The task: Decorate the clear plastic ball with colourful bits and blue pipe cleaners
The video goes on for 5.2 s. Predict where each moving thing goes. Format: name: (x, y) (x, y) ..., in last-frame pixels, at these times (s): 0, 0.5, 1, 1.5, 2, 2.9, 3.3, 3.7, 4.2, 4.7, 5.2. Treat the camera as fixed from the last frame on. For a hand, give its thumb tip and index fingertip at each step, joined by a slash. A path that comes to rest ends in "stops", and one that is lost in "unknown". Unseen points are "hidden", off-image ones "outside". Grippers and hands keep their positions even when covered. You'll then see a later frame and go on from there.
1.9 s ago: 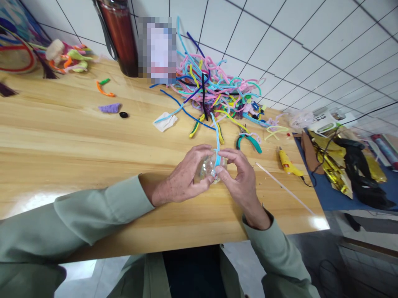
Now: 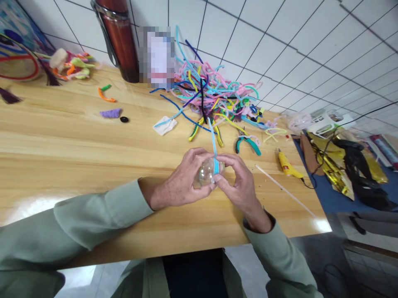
clear plastic ball: (210, 172) (211, 176) (210, 177) (212, 179) (214, 181) (216, 182) (216, 182) (217, 181) (217, 182) (214, 178) (209, 174)
light blue pipe cleaner: (216, 161) (216, 165) (215, 169) (215, 175) (216, 179) (216, 181) (217, 181) (219, 178) (220, 180) (215, 172) (210, 170)
left hand: (212, 184)/(218, 158) (213, 188)/(218, 160) (213, 191)/(220, 160) (211, 193)/(222, 166) (215, 201)/(224, 166) (213, 203)/(222, 170) (213, 201)/(223, 169) (212, 214)/(219, 157) (215, 210)/(221, 160) (220, 192)/(221, 157) (212, 182)/(220, 161)
right hand: (215, 174)/(215, 160) (214, 178)/(215, 163) (213, 181)/(214, 164) (210, 194)/(210, 158) (208, 200)/(220, 156) (210, 195)/(217, 165) (211, 196)/(217, 166) (213, 198)/(219, 168) (213, 199)/(222, 168) (210, 192)/(224, 163) (204, 195)/(219, 162)

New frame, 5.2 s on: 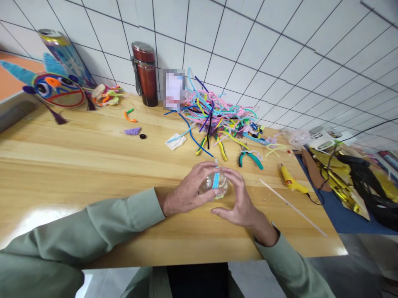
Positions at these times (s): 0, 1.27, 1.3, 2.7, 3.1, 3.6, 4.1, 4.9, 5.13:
clear plastic ball: (215, 185) (218, 185) (218, 185) (219, 186) stops
light blue pipe cleaner: (216, 180) (228, 169) (229, 169) stops
left hand: (218, 192)/(224, 172) (219, 196)/(227, 174) (219, 196)/(227, 174) (221, 203)/(228, 176) (218, 198)/(229, 179) (217, 201)/(229, 186) (218, 200)/(230, 190) (220, 201)/(230, 187) (222, 199)/(226, 175)
right hand: (210, 205)/(223, 174) (224, 177)/(223, 176) (224, 176)/(223, 176) (221, 171)/(222, 170) (220, 171)/(222, 171) (223, 168)/(223, 167) stops

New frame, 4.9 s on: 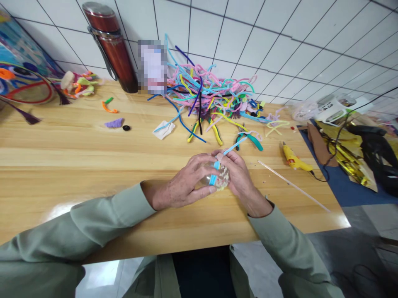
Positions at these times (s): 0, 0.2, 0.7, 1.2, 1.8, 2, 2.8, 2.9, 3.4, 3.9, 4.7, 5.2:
clear plastic ball: (216, 175) (214, 174) (214, 174) (206, 164) (205, 164) (205, 164) (205, 163) (205, 162) (209, 171) (209, 170) (208, 166) (208, 166)
light blue pipe cleaner: (225, 154) (224, 154) (226, 154) (203, 164) (204, 158) (204, 155) (207, 152) (207, 151) (215, 173) (216, 172) (234, 191) (229, 180)
left hand: (213, 189)/(222, 174) (215, 188)/(218, 162) (218, 183)/(216, 159) (207, 148)/(208, 154) (206, 156)/(198, 152) (209, 161)/(199, 152) (210, 169)/(200, 149) (210, 169)/(201, 148) (215, 184)/(212, 157) (216, 185)/(212, 159) (210, 183)/(210, 154) (206, 181)/(210, 157)
right hand: (215, 154)/(216, 154) (215, 155)/(216, 155) (217, 155)/(218, 155) (216, 171)/(219, 158) (209, 172)/(212, 160) (211, 173)/(213, 161) (212, 176)/(209, 161) (212, 176)/(209, 160) (220, 172)/(212, 169) (219, 172)/(217, 176) (225, 191)/(222, 192) (276, 175)/(274, 164)

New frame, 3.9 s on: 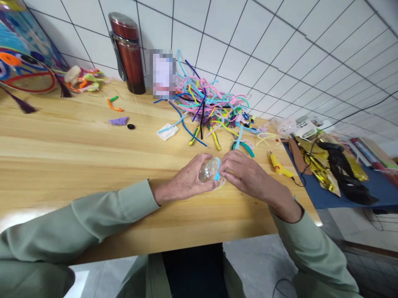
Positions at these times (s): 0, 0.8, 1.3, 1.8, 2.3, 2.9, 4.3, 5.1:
clear plastic ball: (211, 171) (210, 167) (211, 167) (211, 165) (209, 162) stops
light blue pipe cleaner: (218, 171) (234, 188) (228, 180) (235, 184) (231, 165) (233, 165) stops
yellow hot glue gun: (277, 166) (277, 166) (277, 166) (276, 163) (259, 168) (249, 173) stops
left hand: (218, 184)/(214, 161) (211, 182)/(213, 156) (207, 181)/(214, 158) (209, 181)/(213, 157) (211, 178)/(210, 151) stops
right hand: (221, 171)/(219, 175) (227, 188)/(225, 188) (266, 178)/(264, 169) (282, 168)/(279, 163) (252, 176)/(248, 168) (241, 180)/(239, 177) stops

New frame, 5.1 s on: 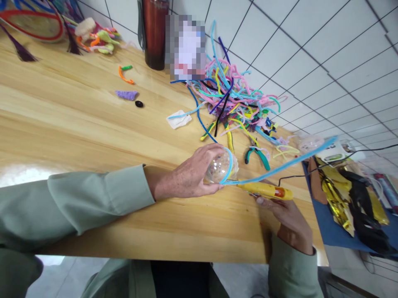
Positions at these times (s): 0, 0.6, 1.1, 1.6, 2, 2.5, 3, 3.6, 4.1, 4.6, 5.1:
light blue pipe cleaner: (254, 180) (254, 180) (254, 180) (253, 179) (256, 178) (241, 177) (253, 180) (246, 168) (245, 168) stops
yellow hot glue gun: (267, 191) (267, 191) (267, 191) (267, 189) (292, 180) (299, 179) (294, 182) stops
right hand: (253, 197)/(250, 190) (254, 197)/(249, 187) (254, 196)/(250, 188) (254, 196)/(250, 188) (279, 186)/(267, 180) (296, 187)/(294, 179) (253, 189)/(255, 178) (235, 167)/(238, 165) (233, 167)/(236, 164) (231, 165)/(235, 162) (231, 164)/(236, 159)

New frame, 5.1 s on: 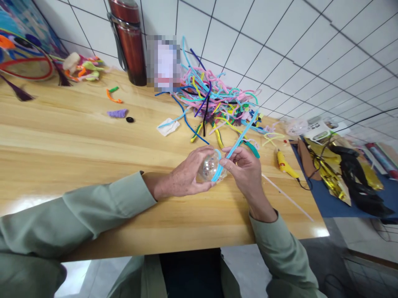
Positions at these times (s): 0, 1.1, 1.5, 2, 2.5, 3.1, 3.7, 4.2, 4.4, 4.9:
clear plastic ball: (212, 166) (213, 168) (212, 166) (212, 166) (219, 165) (216, 165) (212, 166) (210, 164) (212, 164) (221, 161)
light blue pipe cleaner: (228, 157) (220, 163) (216, 164) (216, 163) (225, 164) (222, 165) (218, 163) (219, 157) (219, 160) (224, 169)
left hand: (213, 183)/(218, 153) (212, 184)/(220, 153) (212, 181)/(218, 152) (213, 180)/(218, 152) (216, 189)/(225, 154) (217, 183)/(223, 159) (213, 176)/(215, 162) (212, 173)/(210, 160) (214, 180)/(216, 156) (217, 186)/(218, 142)
right hand: (217, 158)/(222, 153) (217, 155)/(215, 147) (215, 153)/(213, 145) (215, 152)/(213, 146) (227, 146)/(219, 145) (224, 148)/(218, 147) (221, 150)/(216, 149) (213, 159)/(215, 148) (218, 156)/(218, 148) (235, 144)/(219, 146)

